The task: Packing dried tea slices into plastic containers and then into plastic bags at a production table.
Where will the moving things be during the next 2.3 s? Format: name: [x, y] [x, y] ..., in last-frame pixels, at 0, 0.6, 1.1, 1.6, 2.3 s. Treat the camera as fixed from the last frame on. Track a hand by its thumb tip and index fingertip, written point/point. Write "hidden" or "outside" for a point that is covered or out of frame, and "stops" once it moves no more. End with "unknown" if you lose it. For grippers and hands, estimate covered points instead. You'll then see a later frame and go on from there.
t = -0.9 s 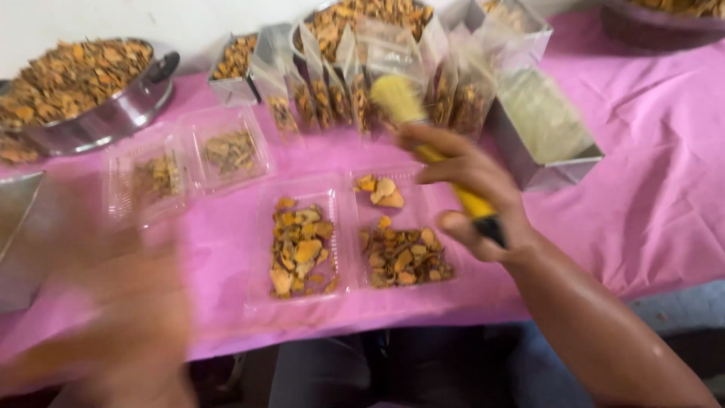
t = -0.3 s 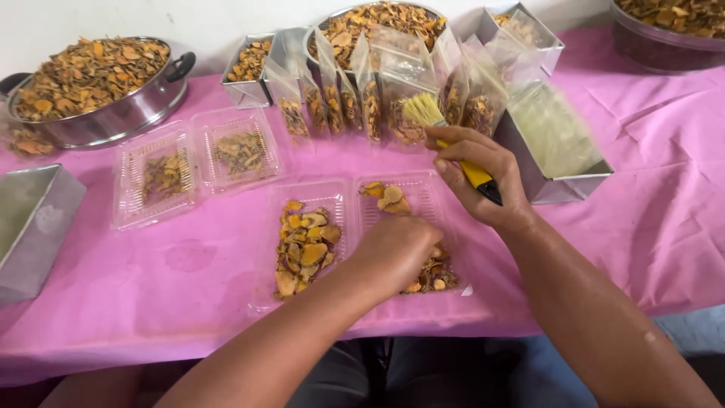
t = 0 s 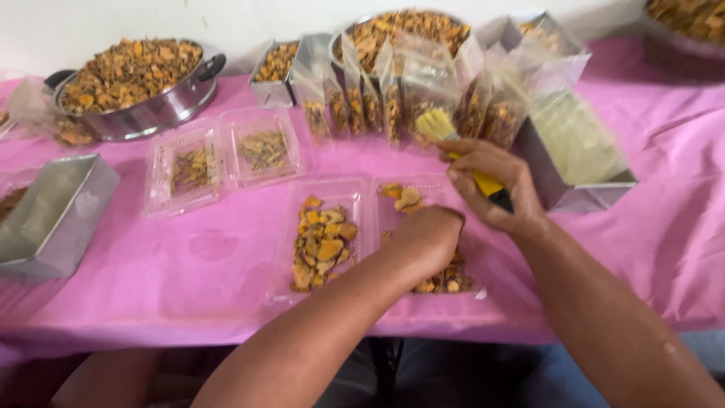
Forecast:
yellow-handled paintbrush: [467, 162] [475, 172] [482, 172] [504, 146] [517, 139]
small dried tea slice: hidden [402, 196] [390, 187] [386, 189] hidden
left hand: [462, 254]/[450, 239] [404, 196]/[400, 185] [387, 185]/[387, 177] [385, 184]/[391, 184] [414, 221]/[415, 240]
right hand: [442, 173]/[441, 178] [469, 161]/[449, 162] [468, 162]/[456, 163] [500, 133]/[487, 141] [514, 119]/[510, 129]

